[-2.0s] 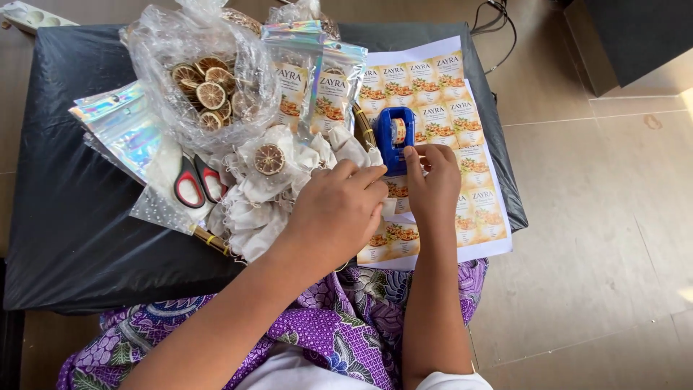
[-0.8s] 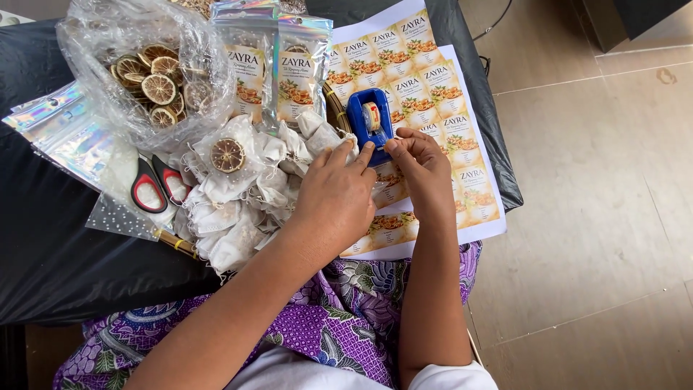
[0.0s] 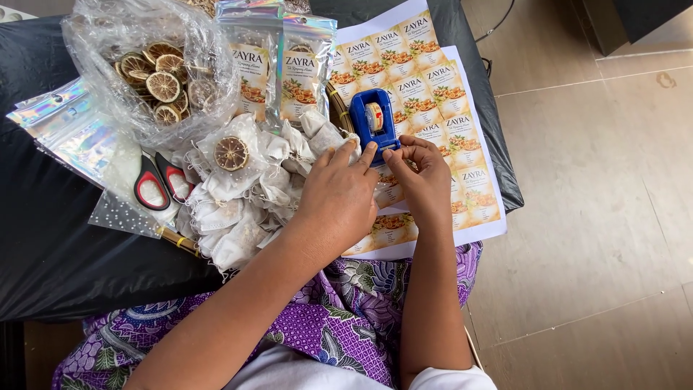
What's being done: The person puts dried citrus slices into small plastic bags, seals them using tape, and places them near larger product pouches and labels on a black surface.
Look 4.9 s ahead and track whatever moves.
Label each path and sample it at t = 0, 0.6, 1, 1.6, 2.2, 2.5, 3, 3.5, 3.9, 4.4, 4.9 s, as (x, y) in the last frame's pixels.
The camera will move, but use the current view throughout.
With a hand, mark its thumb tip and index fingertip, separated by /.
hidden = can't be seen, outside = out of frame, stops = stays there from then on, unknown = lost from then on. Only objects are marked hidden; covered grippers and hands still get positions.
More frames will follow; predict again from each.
small plastic bag with a dried citrus slice: (381, 188) (382, 190) (381, 188) (249, 145) (225, 142) (234, 141) (233, 141) (236, 141) (232, 142) (239, 165) (238, 167)
piece of clear tape: (389, 151) (389, 154) (393, 156) (324, 150) (247, 156) hidden hidden hidden hidden hidden hidden
left hand: (367, 196)/(369, 176) (368, 199)/(369, 178) (366, 194)/(367, 177) (238, 139)/(238, 129) (218, 139)/(219, 114) (223, 146)/(226, 119) (223, 152)/(226, 121) (222, 157)/(226, 128) (213, 155)/(219, 133) (224, 163)/(223, 157) (216, 160)/(216, 169)
right hand: (385, 151)/(390, 161) (385, 154)/(389, 160) (388, 155)/(394, 160) (323, 155)/(328, 144) (249, 159)/(275, 137) (243, 155)/(274, 144) (239, 153)/(273, 146) (235, 149)/(273, 146) (221, 151)/(260, 130) (245, 158)/(261, 144) (250, 157)/(259, 153)

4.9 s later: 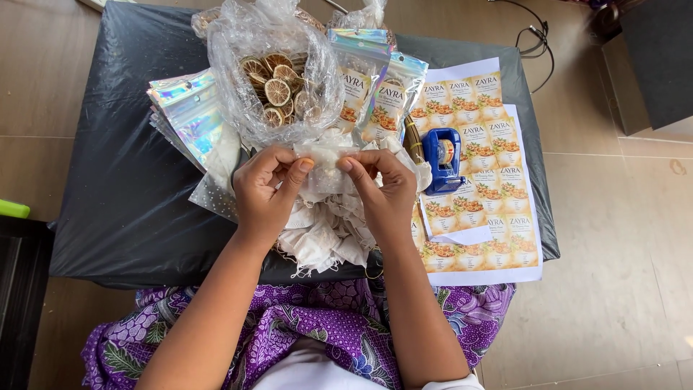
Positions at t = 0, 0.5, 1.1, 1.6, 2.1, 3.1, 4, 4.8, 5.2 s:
small plastic bag with a dried citrus slice: (324, 169) (322, 162) (334, 156) (336, 156) (338, 159) (338, 163) (338, 161) (325, 165) (328, 161)
left hand: (307, 159)/(302, 167) (323, 163)/(311, 161) (324, 165)/(315, 160) (321, 165)/(314, 159) (316, 166)/(315, 160) (312, 162)/(312, 163) (310, 164)/(309, 164) (299, 157)/(303, 163) (320, 165)/(311, 163)
right hand: (338, 162)/(344, 160) (332, 168)/(343, 162) (347, 166)/(352, 167) (347, 166)/(354, 165) (351, 166)/(354, 166) (357, 166)/(358, 171) (353, 168)/(357, 168) (348, 173)/(352, 171) (354, 170)/(356, 171)

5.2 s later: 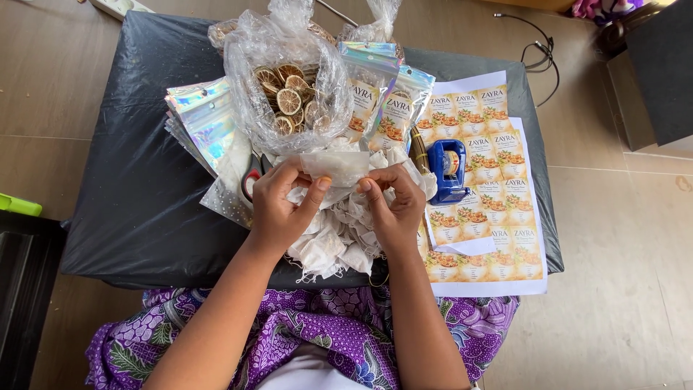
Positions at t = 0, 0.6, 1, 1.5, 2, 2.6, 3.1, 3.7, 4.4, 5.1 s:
small plastic bag with a dried citrus slice: (336, 170) (346, 175) (346, 181) (348, 188) (343, 188) (341, 184) (342, 182) (343, 179) (336, 174) (335, 177)
left hand: (328, 174)/(319, 171) (340, 180)/(328, 184) (331, 178)/(326, 177) (336, 181)/(336, 179) (326, 175)/(333, 177) (321, 173)/(327, 171) (322, 171)/(323, 172) (327, 173)/(318, 181) (319, 167)/(317, 174) (343, 187)/(331, 170)
right hand: (360, 179)/(363, 180) (355, 180)/(364, 184) (357, 183)/(362, 174) (357, 183)/(358, 173) (362, 180)/(358, 177) (362, 179)/(364, 180) (358, 179)/(363, 178) (364, 177)/(367, 184) (335, 192)/(353, 186) (333, 193)/(359, 198)

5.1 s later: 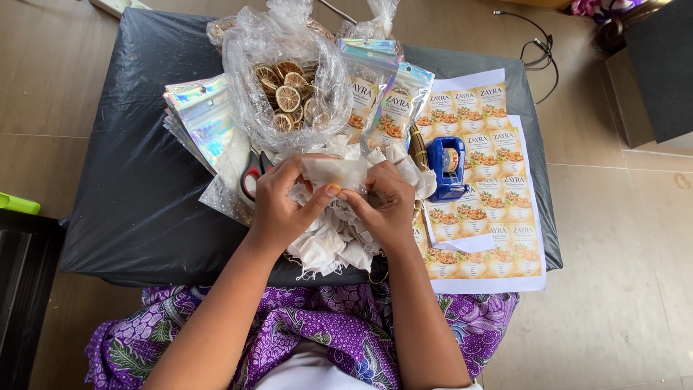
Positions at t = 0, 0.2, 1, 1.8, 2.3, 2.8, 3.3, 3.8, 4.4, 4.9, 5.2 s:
small plastic bag with a dried citrus slice: (335, 174) (333, 178) (347, 181) (359, 172) (334, 169) (342, 180) (340, 159) (334, 149) (357, 132) (336, 140) (336, 140)
left hand: (343, 184)/(330, 168) (338, 184)/(328, 173) (342, 188)/(337, 182) (337, 189)/(333, 176) (345, 192)/(329, 154) (338, 184)/(337, 177) (335, 164)/(337, 150) (322, 147)/(318, 153) (272, 121)/(279, 115) (213, 148)/(211, 147) (227, 176)/(210, 156)
right hand: (333, 190)/(358, 195) (333, 192)/(364, 198) (348, 187)/(354, 176) (356, 182)/(367, 172) (346, 196)/(344, 168) (348, 184)/(356, 174) (357, 166)/(362, 168) (349, 158)/(355, 161) (373, 126)/(377, 125) (333, 140)/(346, 101) (382, 144)/(386, 113)

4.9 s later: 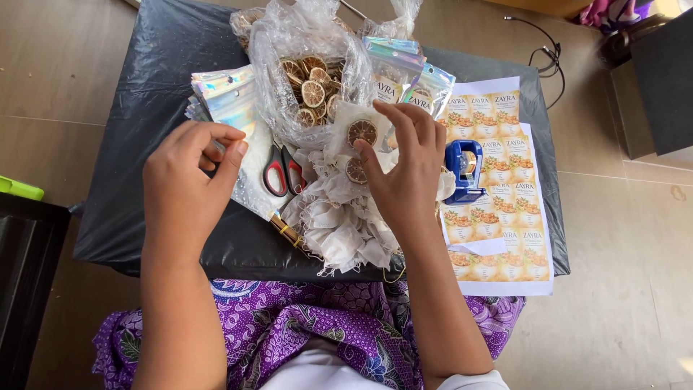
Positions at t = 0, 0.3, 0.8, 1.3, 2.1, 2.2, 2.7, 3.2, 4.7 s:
left hand: (240, 143)/(237, 141) (249, 171)/(233, 151) (256, 176)/(237, 137) (253, 184)/(236, 140) (253, 168)/(246, 145) (257, 170)/(246, 156) (255, 165)/(248, 168) (264, 158)/(258, 164) (323, 144)/(316, 139)
right hand: (359, 139)/(377, 101) (405, 145)/(412, 115) (419, 146)/(425, 117) (426, 143)/(433, 113) (292, 204)/(278, 189) (291, 210)/(274, 199) (293, 215)/(273, 201) (293, 213)/(279, 199) (374, 131)/(373, 140)

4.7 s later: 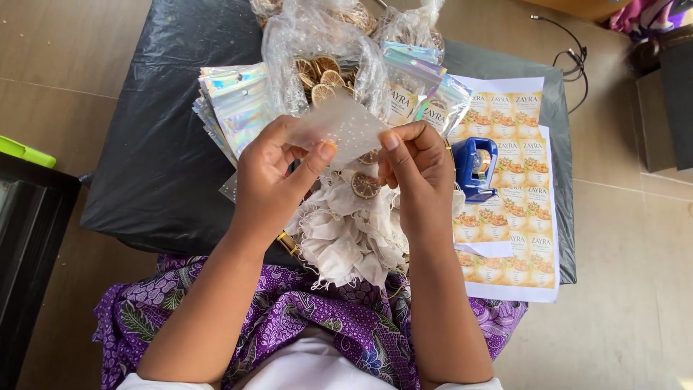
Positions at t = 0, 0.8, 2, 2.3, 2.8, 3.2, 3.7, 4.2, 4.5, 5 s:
empty white-dotted plastic bag: (340, 130) (370, 156) (372, 165) (381, 174) (382, 179) (376, 183) (375, 182) (376, 182) stops
left hand: (332, 146)/(325, 140) (364, 154)/(346, 128) (371, 181)/(355, 150) (369, 175)/(348, 178) (371, 176)/(357, 182) (373, 181)/(361, 173) (372, 181)/(362, 169) (362, 168)/(364, 173) (375, 184)/(373, 166) (376, 181)/(374, 169)
right hand: (388, 135)/(386, 144) (414, 145)/(410, 122) (385, 176)/(388, 178) (381, 185)/(387, 182) (376, 192)/(380, 189) (384, 188)/(378, 185) (377, 191)/(374, 180) (377, 189)/(376, 179) (375, 195)/(373, 175) (372, 203)/(372, 174)

